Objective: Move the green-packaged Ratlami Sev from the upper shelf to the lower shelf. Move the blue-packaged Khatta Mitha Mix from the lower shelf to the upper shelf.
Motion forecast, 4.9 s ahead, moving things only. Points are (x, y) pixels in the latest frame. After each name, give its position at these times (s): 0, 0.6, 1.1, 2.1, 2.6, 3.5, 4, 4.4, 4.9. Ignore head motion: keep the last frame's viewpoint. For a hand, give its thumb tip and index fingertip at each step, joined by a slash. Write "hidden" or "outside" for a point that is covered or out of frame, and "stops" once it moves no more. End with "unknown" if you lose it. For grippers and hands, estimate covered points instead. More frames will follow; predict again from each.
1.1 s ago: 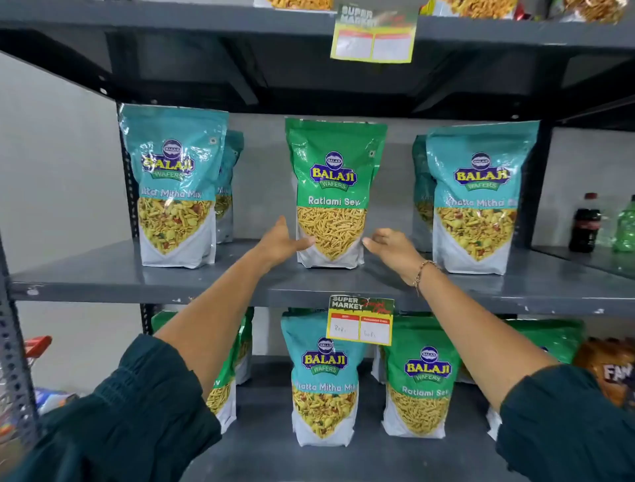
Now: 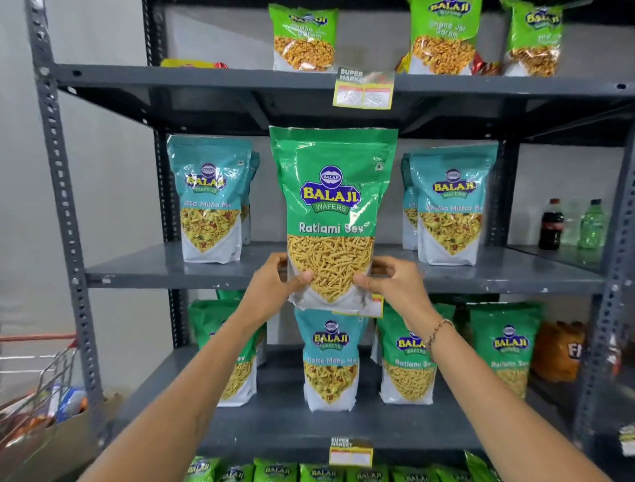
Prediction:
green Ratlami Sev pouch: (332, 219) (295, 360) (266, 365) (259, 366) stops
blue Khatta Mitha Mix pouch: (330, 358) (330, 358) (330, 358) (330, 358) (330, 358) (355, 368) (371, 352) (364, 259) (341, 191)
left hand: (313, 271)/(298, 261) (278, 417)/(256, 396) (256, 408)/(239, 393) (253, 409)/(237, 405) (336, 390)/(299, 371) (344, 414)/(326, 392) (354, 411)/(334, 374) (343, 331)/(331, 309) (332, 244)/(321, 241)
right hand: (351, 279)/(362, 265) (310, 423)/(319, 393) (285, 409)/(292, 387) (290, 405)/(297, 389) (347, 394)/(365, 380) (363, 420)/(371, 399) (385, 418)/(392, 392) (382, 334)/(386, 315) (363, 243)/(367, 234)

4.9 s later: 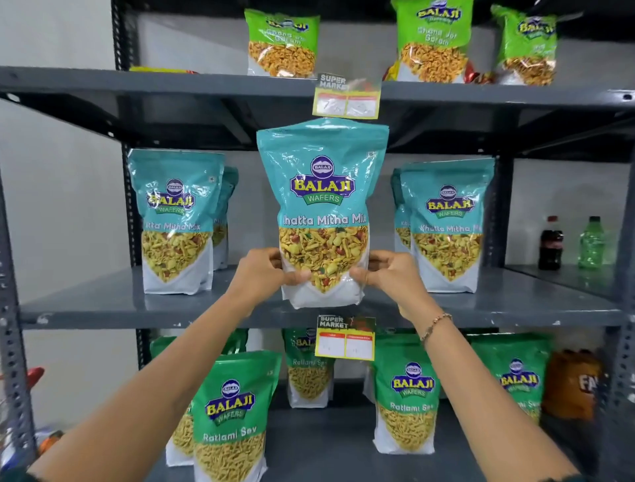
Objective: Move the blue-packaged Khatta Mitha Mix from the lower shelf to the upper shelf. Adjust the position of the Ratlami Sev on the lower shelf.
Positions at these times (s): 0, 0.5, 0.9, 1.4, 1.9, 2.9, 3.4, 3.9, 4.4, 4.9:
green Ratlami Sev pouch: (231, 419) (231, 419) (231, 419) (231, 419) (231, 419) (232, 410) (300, 391) (308, 385) stops
blue Khatta Mitha Mix pouch: (322, 213) (318, 223) (322, 227) (322, 226) (323, 282) stops
left hand: (312, 275)/(300, 271) (314, 268)/(302, 261) (312, 269)/(306, 261) (312, 268)/(299, 267) (297, 286)/(298, 291) (229, 470)/(199, 462) (297, 449)/(280, 427) (304, 439)/(286, 419) (307, 434)/(288, 416) (196, 429)/(161, 441)
right hand: (349, 273)/(354, 261) (337, 267)/(342, 258) (338, 268)/(342, 262) (340, 268)/(342, 264) (342, 282)/(337, 289) (255, 465)/(266, 438) (320, 442)/(326, 423) (327, 434)/(331, 419) (328, 433)/(332, 416) (252, 454)/(260, 440)

